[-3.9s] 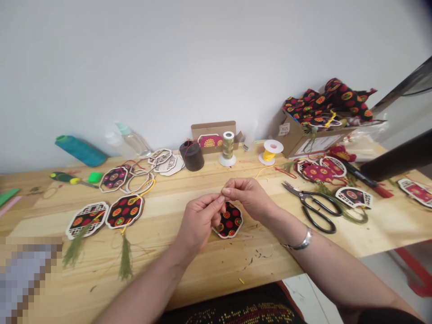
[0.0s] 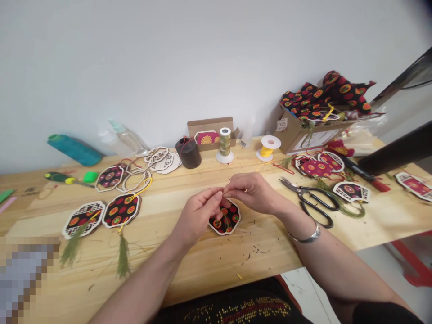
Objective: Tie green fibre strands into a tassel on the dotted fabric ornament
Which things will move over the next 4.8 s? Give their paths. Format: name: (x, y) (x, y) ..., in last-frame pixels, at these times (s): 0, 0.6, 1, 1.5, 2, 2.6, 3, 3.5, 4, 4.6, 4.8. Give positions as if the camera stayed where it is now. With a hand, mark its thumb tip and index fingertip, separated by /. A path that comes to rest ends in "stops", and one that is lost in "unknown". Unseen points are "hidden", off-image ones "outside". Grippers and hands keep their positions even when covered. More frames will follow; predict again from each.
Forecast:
green fibre strand bundle: (223, 195) (223, 196) (223, 193) (219, 193) (216, 191) (216, 190) (220, 196) (215, 192) (201, 184) (216, 189) (219, 191)
black scissors: (307, 198) (307, 198) (307, 198) (307, 198) (304, 197) (267, 226) (247, 219) (245, 216) (265, 259) (302, 195) (302, 195)
left hand: (223, 193)/(230, 191) (224, 198)/(228, 200) (225, 196)/(227, 198) (222, 192)/(223, 195) (219, 191)/(221, 192) (219, 190)/(221, 193) (223, 196)/(227, 196) (217, 192)/(221, 193) (205, 184)/(207, 184) (218, 190)/(222, 193) (222, 194)/(226, 195)
right hand: (226, 193)/(224, 200) (227, 192)/(225, 196) (229, 185)/(228, 189) (251, 170)/(249, 165) (320, 209)/(312, 200) (272, 241)/(258, 232) (248, 222)/(248, 236) (243, 215)/(253, 231) (264, 271)/(265, 261) (256, 188)/(251, 178) (218, 194)/(214, 184)

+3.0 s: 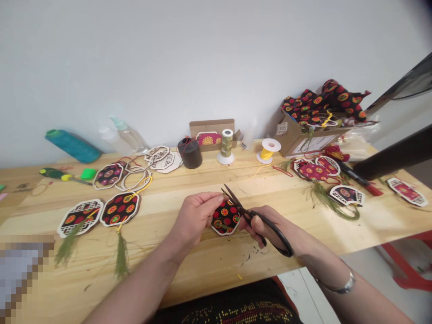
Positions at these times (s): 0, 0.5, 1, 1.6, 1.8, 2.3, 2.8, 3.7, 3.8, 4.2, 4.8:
green fibre strand bundle: (223, 196) (218, 192) (205, 184) (218, 190) (222, 192) (221, 192) (223, 192) (214, 189) (214, 189) (213, 188) (205, 185)
black scissors: (254, 219) (252, 215) (268, 259) (303, 197) stops
left hand: (226, 197)/(230, 197) (221, 192)/(223, 194) (209, 184)/(210, 184) (221, 191)/(225, 194) (225, 194)/(228, 196) (220, 193)/(227, 196) (225, 194)/(229, 198) (217, 190)/(219, 191) (217, 190)/(219, 192) (216, 188)/(219, 191) (209, 185)/(211, 186)
right hand: (252, 223)/(250, 237) (247, 215)/(255, 231) (265, 271)/(266, 262) (258, 190)/(253, 179) (222, 194)/(217, 184) (223, 189)/(226, 193) (226, 186)/(229, 190) (230, 184)/(227, 185) (229, 185)/(229, 186) (231, 176)/(231, 181) (221, 194)/(218, 198)

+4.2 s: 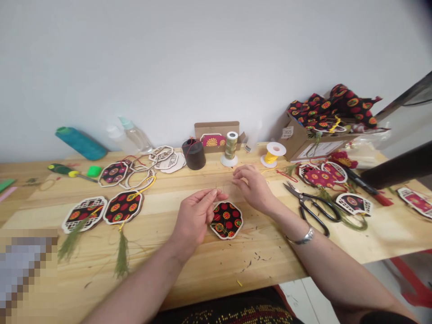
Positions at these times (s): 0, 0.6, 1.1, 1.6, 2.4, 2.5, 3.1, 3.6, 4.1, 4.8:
green fibre strand bundle: (216, 190) (208, 187) (207, 185) (208, 185) (222, 191) (222, 191) (224, 193) (225, 196) (229, 198) (220, 191)
left hand: (219, 191)/(222, 193) (213, 187)/(214, 188) (211, 186)/(212, 186) (212, 186)/(214, 187) (223, 195)/(225, 202) (223, 195)/(226, 202) (226, 197)/(227, 207) (227, 198)/(229, 208) (229, 201)/(233, 207) (222, 194)/(224, 191)
right hand: (235, 179)/(235, 184) (225, 197)/(221, 200) (225, 198)/(221, 204) (224, 200)/(221, 204) (224, 195)/(222, 192) (224, 194)/(224, 192) (224, 195)/(224, 195) (224, 193)/(230, 197) (226, 192)/(233, 198) (230, 189)/(218, 175)

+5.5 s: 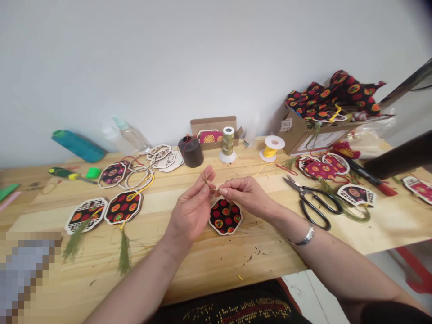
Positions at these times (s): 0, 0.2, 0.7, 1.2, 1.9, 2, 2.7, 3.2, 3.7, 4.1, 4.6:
green fibre strand bundle: (209, 184) (202, 183) (190, 179) (184, 183) (224, 193) (223, 193) (221, 194) (218, 192) (214, 191) stops
left hand: (210, 187)/(212, 183) (201, 181)/(204, 180) (193, 180)/(192, 180) (174, 177)/(182, 178) (228, 201)/(226, 182) (227, 201)/(226, 182) (218, 200)/(227, 199) (221, 194)/(222, 204) (217, 193)/(219, 199) stops
right hand: (220, 191)/(220, 201) (225, 185)/(225, 191) (234, 173)/(236, 179) (233, 175)/(236, 180) (226, 190)/(225, 195) (226, 189)/(224, 195) (224, 191)/(224, 197) (250, 175)/(249, 171) (317, 210)/(313, 206) (318, 209)/(317, 197) (313, 208)/(314, 199)

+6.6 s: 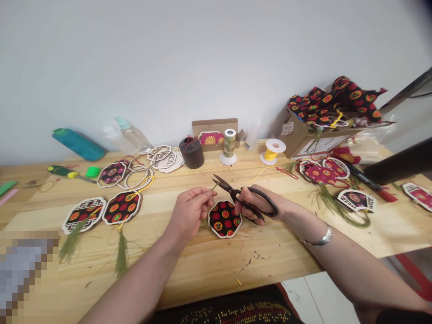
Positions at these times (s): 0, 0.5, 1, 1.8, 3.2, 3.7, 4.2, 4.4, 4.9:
green fibre strand bundle: (212, 190) (205, 185) (198, 182) (196, 181) (202, 183) (204, 184) (203, 183) (202, 183) (211, 186)
black scissors: (246, 198) (254, 205) (271, 193) stops
left hand: (215, 193)/(217, 195) (209, 188)/(209, 189) (203, 186)/(203, 183) (201, 185)/(202, 184) (208, 186)/(210, 187) (210, 187)/(211, 188) (208, 185)/(207, 187) (208, 186)/(208, 187) (214, 189)/(217, 193)
right hand: (240, 189)/(241, 216) (250, 219)/(258, 221) (271, 198)/(278, 198) (226, 179)/(227, 182) (222, 180)/(220, 183) (222, 195)/(216, 196) (216, 205)/(212, 208) (220, 188)/(218, 187) (214, 192)/(215, 190)

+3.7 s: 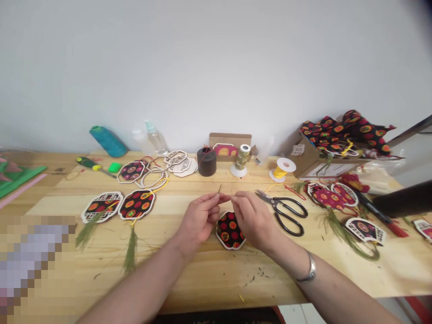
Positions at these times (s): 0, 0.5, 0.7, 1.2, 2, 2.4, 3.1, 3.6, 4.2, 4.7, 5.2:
green fibre strand bundle: (219, 192) (218, 191) (218, 191) (226, 195) (229, 199) (228, 199) (234, 204) (235, 206) (225, 193) (225, 194) (211, 186)
left hand: (224, 196)/(225, 197) (223, 194)/(222, 196) (223, 195)/(222, 196) (228, 198)/(230, 202) (232, 202)/(233, 209) (232, 202)/(232, 210) (236, 204)/(238, 209) (238, 208)/(241, 208) (229, 199)/(230, 196) (228, 200)/(229, 195) (210, 183)/(210, 185)
right hand: (235, 205)/(229, 205) (228, 214)/(223, 216) (233, 198)/(230, 197) (229, 201)/(229, 199) (231, 196)/(233, 200) (230, 202)/(225, 197) (232, 197)/(238, 205) (233, 199)/(241, 205) (236, 199)/(224, 191) (229, 203)/(227, 204) (238, 189)/(240, 196)

